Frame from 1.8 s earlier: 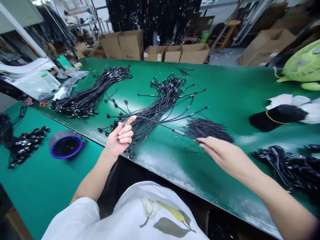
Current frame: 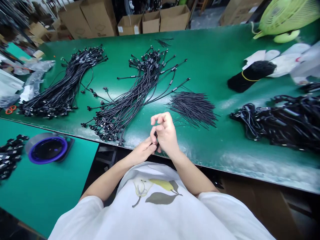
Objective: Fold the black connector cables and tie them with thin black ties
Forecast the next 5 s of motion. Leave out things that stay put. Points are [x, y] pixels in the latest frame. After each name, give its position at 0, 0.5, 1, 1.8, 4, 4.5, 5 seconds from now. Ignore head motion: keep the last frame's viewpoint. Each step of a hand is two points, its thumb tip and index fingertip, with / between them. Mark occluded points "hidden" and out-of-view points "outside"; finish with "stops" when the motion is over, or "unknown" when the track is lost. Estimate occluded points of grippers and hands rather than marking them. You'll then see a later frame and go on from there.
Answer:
black connector cable: [156, 139] [159, 141] [159, 151] [161, 130] hidden [150, 123] [149, 130]
thin black tie: hidden hidden hidden [204, 110] hidden hidden [150, 130]
left hand: [157, 145]/[157, 153] [159, 140]/[158, 150] [163, 155]/[158, 159] [160, 133]/[157, 141] unknown
right hand: [158, 124]/[158, 123] [164, 112]/[158, 118] [158, 157]/[161, 155] [208, 109]/[206, 111] unknown

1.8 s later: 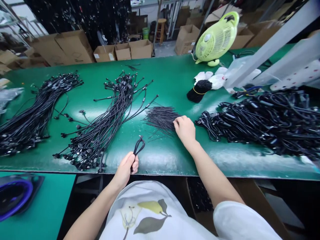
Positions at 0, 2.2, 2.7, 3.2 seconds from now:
black connector cable: [138, 149] hidden [126, 145] [125, 152]
thin black tie: [173, 123] hidden hidden [126, 152]

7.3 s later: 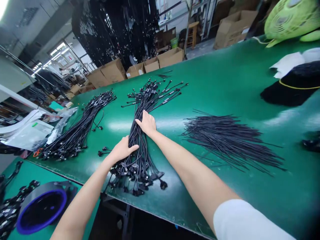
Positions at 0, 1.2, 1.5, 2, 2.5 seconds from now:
bundle of black connector cables: [139, 133] [126, 149] [126, 162] [144, 143] [141, 134]
left hand: [138, 145]/[133, 138] [112, 155]/[121, 133] [102, 199]/[125, 174] [132, 157]/[144, 159] [132, 147]/[139, 150]
right hand: [137, 119]/[144, 110] [151, 114]/[139, 123] [131, 101]/[131, 104] [131, 104]/[135, 102] [131, 99]/[134, 98]

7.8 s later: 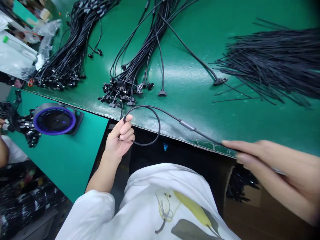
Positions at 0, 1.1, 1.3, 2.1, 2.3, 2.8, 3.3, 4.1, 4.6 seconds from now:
black connector cable: [155, 115] [180, 145] [180, 151] [175, 147] [178, 164] [179, 179] [178, 185] [187, 169] [190, 154]
left hand: [126, 117]/[131, 119] [164, 141]/[172, 153] [175, 154]/[178, 162] [176, 152]/[175, 164] [182, 156]/[178, 174] [189, 173]/[185, 188] [194, 182]/[187, 193] [191, 174]/[184, 180] [190, 159]/[182, 165]

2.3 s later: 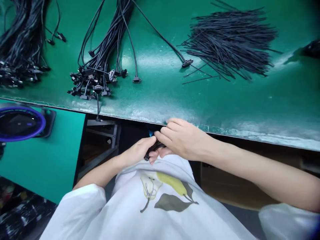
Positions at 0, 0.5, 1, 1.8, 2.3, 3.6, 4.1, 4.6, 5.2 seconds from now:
black connector cable: [155, 146] [156, 159] [156, 164] [164, 149] [166, 135] [153, 91] [158, 98] [148, 137] [169, 100]
thin black tie: hidden hidden hidden hidden hidden [158, 103] [182, 81] [174, 93] [164, 106]
left hand: [157, 137]/[156, 155] [164, 151]/[162, 165] [168, 158]/[164, 169] [167, 152]/[162, 159] [165, 139]/[159, 146] [149, 101]/[157, 93] [153, 111]/[160, 109] [164, 129]/[162, 131] [155, 102]/[171, 95]
right hand: [158, 153]/[157, 138] [168, 152]/[168, 150] [169, 154]/[165, 151] [171, 147]/[170, 145] [169, 138]/[172, 138] [163, 106]/[161, 109] [157, 117]/[150, 114] [165, 131]/[165, 132] [165, 107]/[164, 119]

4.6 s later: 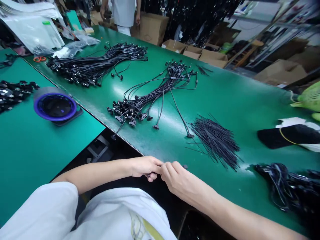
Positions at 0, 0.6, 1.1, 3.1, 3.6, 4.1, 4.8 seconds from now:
black connector cable: [153, 173] [180, 154] [159, 177] hidden hidden hidden hidden
black connector cable: [174, 101] [174, 101] [174, 101] [174, 101] [174, 101] [174, 101] [151, 113]
thin black tie: [184, 151] [175, 156] [163, 172] hidden hidden hidden hidden
left hand: [169, 173]/[165, 174] [172, 150]/[182, 152] [165, 142]/[179, 163] unknown
right hand: [171, 175]/[166, 176] [176, 157]/[171, 165] [172, 173]/[169, 178] outside outside [299, 171]/outside [154, 125]/[152, 116]

